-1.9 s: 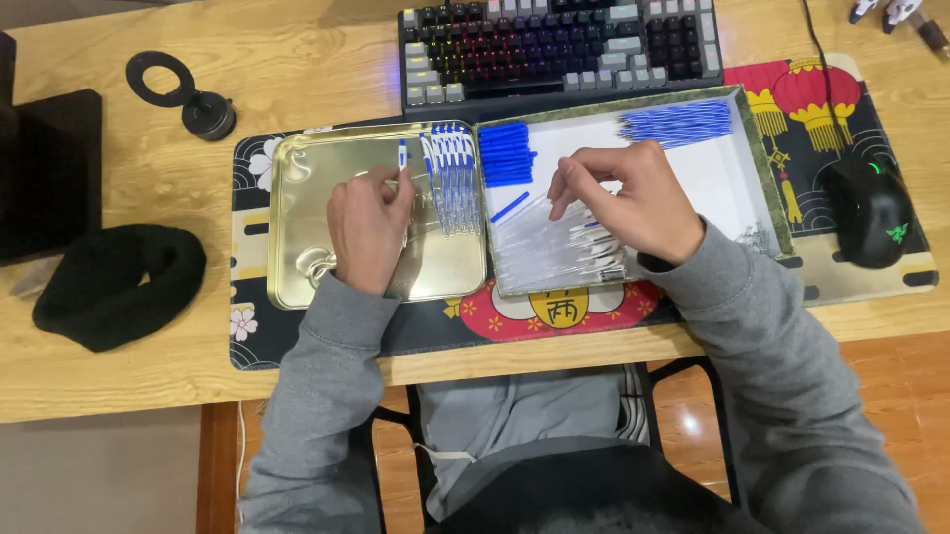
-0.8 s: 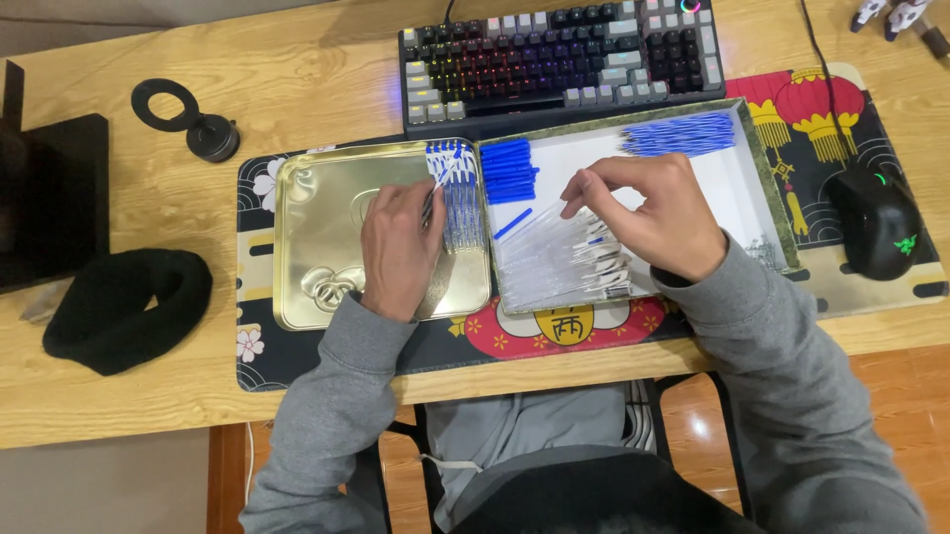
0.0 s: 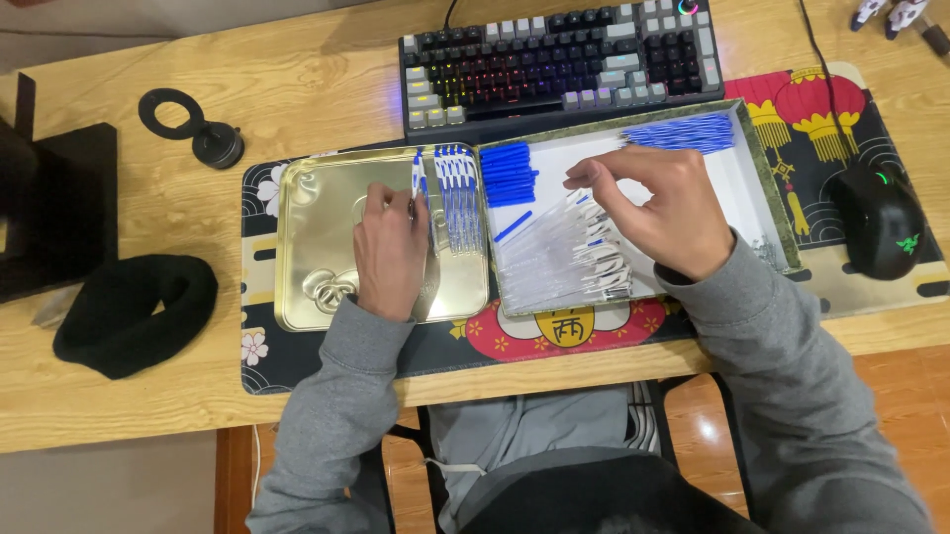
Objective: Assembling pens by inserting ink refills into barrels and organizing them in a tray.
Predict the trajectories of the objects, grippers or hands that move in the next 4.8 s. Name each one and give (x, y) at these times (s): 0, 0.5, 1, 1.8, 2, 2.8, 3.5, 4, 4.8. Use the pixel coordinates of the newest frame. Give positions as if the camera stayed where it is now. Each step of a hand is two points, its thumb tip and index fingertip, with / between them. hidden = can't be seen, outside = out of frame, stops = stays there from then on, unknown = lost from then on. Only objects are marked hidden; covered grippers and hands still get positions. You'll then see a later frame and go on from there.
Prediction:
black computer mouse: (877, 221) (877, 221) (870, 210) (860, 194) (858, 202) stops
left hand: (418, 198)/(414, 200) (429, 203)/(422, 190) (416, 200)/(418, 211) (428, 204)/(425, 175) (428, 204)/(424, 174) (425, 202)/(428, 185) (418, 203)/(424, 177) (419, 199)/(428, 174) (434, 204)/(449, 187)
right hand: (587, 163)/(570, 177) (600, 165)/(590, 167) unknown

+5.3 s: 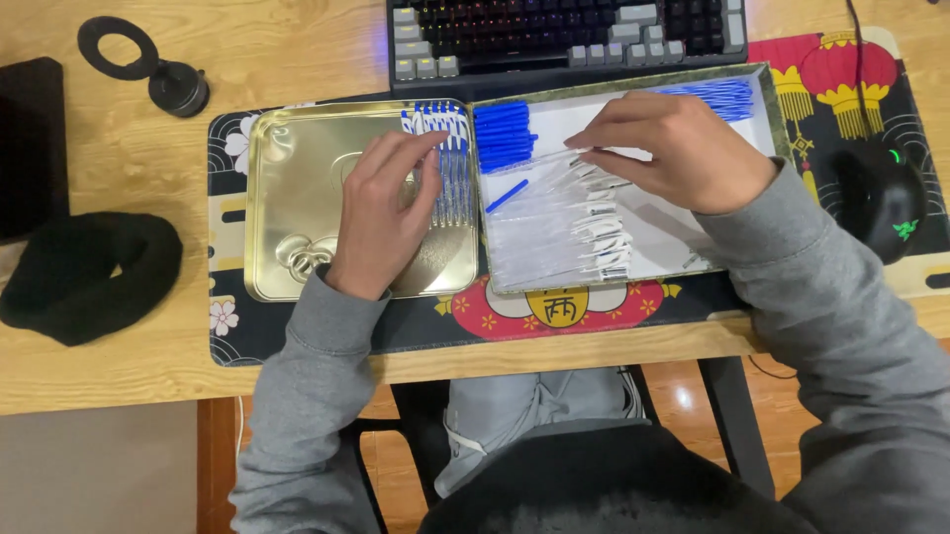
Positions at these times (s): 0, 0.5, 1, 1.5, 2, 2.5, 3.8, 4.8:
left hand: (438, 157)/(451, 135) (534, 202)/(541, 178) (508, 194)/(510, 171) (506, 201)/(511, 172) (516, 206)/(527, 175) (508, 204)/(519, 174) (515, 201)/(528, 175) (510, 205)/(522, 185)
right hand: (586, 159)/(570, 144) (586, 202)/(577, 166) (728, 261)/(712, 238) (725, 257)/(729, 260) (723, 256)/(724, 255) (738, 255)/(744, 251) (617, 144)/(604, 137) (602, 183)/(568, 135)

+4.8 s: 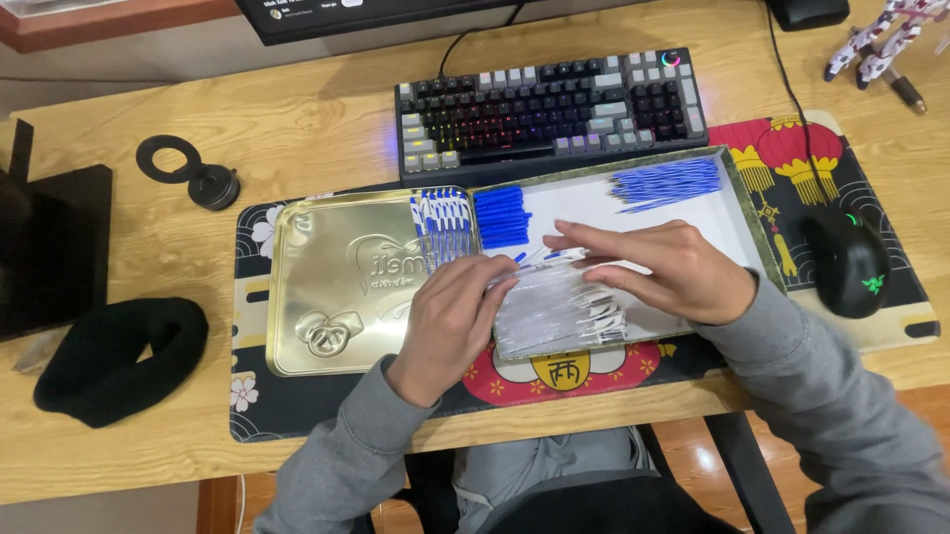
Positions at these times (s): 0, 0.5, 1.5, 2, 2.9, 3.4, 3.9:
clear pen barrel with white clip: (528, 264) (436, 239) (442, 228) (459, 232) (482, 237) (486, 243) (488, 243)
blue plastic pen plunger: (508, 274) (508, 274) (499, 267) (603, 186) hidden hidden hidden
left hand: (508, 285)/(517, 267) (440, 260)/(437, 242) (439, 258)/(438, 242) (452, 260)/(451, 247) (466, 258)/(471, 238) (472, 260)/(478, 241) (473, 262)/(478, 241)
right hand: (586, 265)/(553, 228) (533, 241)/(537, 238) (513, 263)/(512, 258) (601, 195)/(587, 189) (682, 203)/(663, 205) (671, 214)/(665, 201) (671, 191)/(668, 191)

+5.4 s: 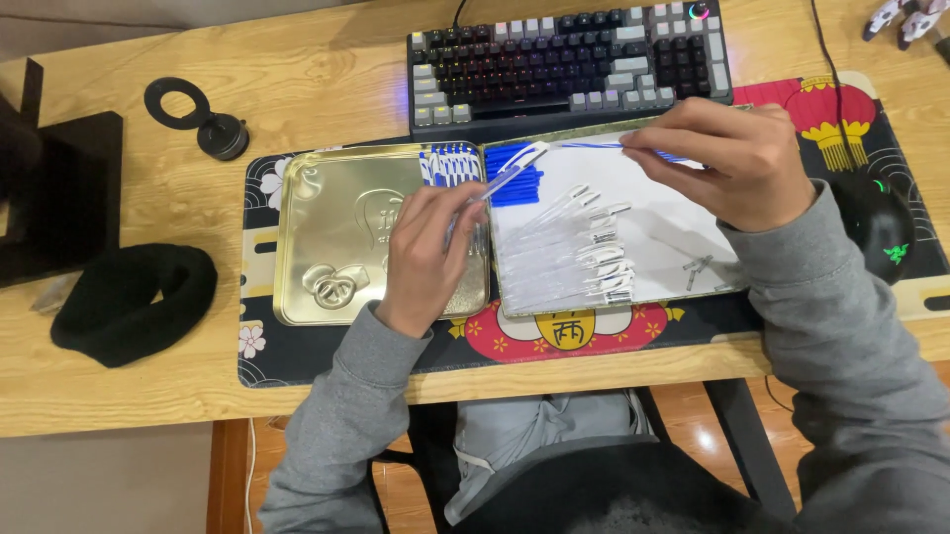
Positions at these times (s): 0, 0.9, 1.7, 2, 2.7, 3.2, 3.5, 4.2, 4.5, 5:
clear pen barrel with white clip: (499, 181) (538, 203) (506, 194) (510, 196) (521, 204) (538, 206) (540, 216) (521, 230) (518, 243) (515, 240)
blue plastic pen plunger: (671, 156) hidden (687, 123) (656, 158) (630, 179) (629, 184) (624, 199) (609, 206) (587, 243) (539, 243)
thin blue ink refill: (606, 145) (584, 196) hidden hidden hidden hidden hidden hidden hidden hidden
left hand: (479, 210)/(486, 188) (503, 222)/(509, 202) (492, 214)/(497, 193) (494, 213)/(499, 195) (503, 220)/(515, 201) (507, 226)/(521, 207) (511, 231)/(525, 214) (514, 241)/(525, 223) (516, 248)/(528, 234) (518, 242)/(531, 231)
right hand: (626, 155)/(628, 141) (623, 203)/(610, 188) (656, 139)/(666, 130) (629, 165)/(608, 158) (601, 188)/(598, 181) (601, 196)/(598, 185) (601, 210)/(591, 200) (594, 214)/(580, 214) (582, 250)/(555, 239) (578, 251)/(545, 251)

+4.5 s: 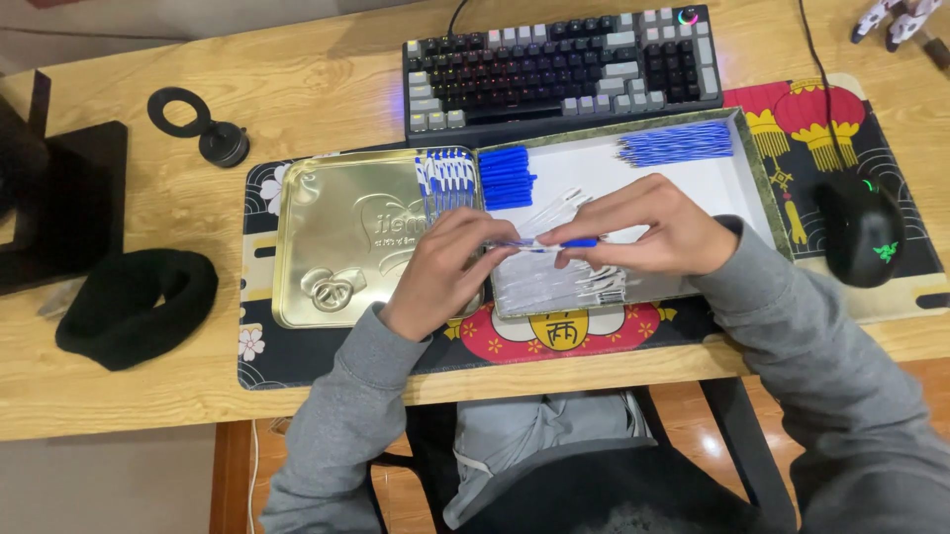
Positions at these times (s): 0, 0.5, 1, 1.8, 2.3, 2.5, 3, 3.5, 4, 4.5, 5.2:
clear pen barrel with white clip: (508, 245) (505, 241) (535, 258) (392, 201) (421, 201) stops
blue plastic pen plunger: (573, 243) (528, 244) (567, 259) hidden hidden hidden hidden hidden hidden hidden hidden
left hand: (508, 249)/(519, 236) (508, 243)/(520, 233) (523, 263)/(535, 248) (405, 207)/(388, 195) (434, 207)/(411, 190) (435, 206)/(418, 179) (432, 203)/(418, 178) (430, 197)/(420, 169) (426, 192)/(420, 173) (433, 196)/(423, 164) (441, 195)/(439, 174)
right hand: (568, 251)/(542, 240) (565, 251)/(534, 252) (552, 272)/(525, 261) (560, 220)/(534, 167) (554, 224)/(537, 221) (554, 224)/(542, 225) (568, 223)/(560, 225) (574, 227)/(567, 227) (576, 228)/(571, 225) (575, 230)/(570, 230) (573, 234)/(571, 236)

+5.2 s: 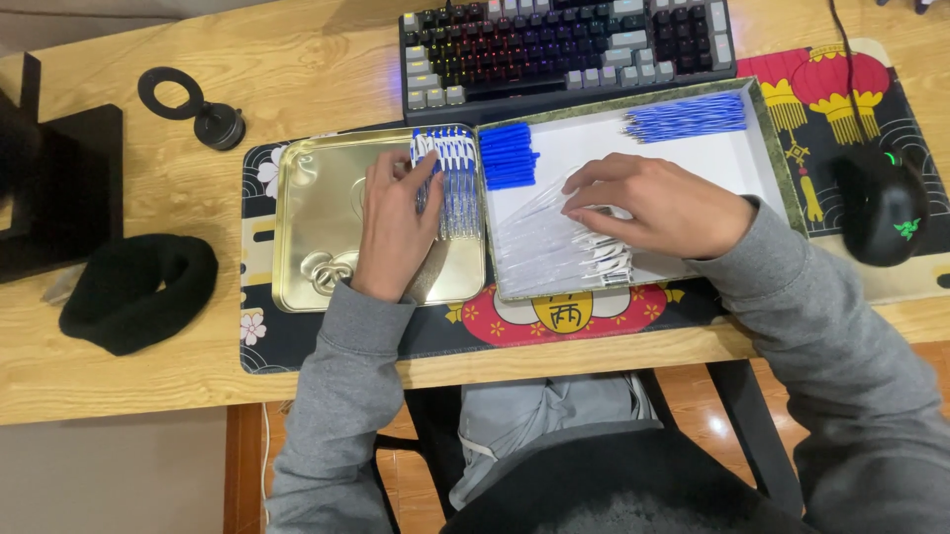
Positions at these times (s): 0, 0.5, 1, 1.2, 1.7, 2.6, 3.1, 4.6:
left hand: (438, 176)/(435, 154) (429, 174)/(430, 154) (432, 178)/(430, 157) (435, 178)/(437, 157) (429, 178)/(429, 155) (431, 170)/(420, 148) (420, 166)/(414, 142) (519, 218)/(537, 193)
right hand: (575, 214)/(573, 216) (575, 220)/(573, 219) (576, 220)/(572, 213) (575, 220)/(572, 215) (576, 221)/(572, 214) (578, 223)/(573, 215) (579, 220)/(575, 217) (561, 195)/(548, 191)

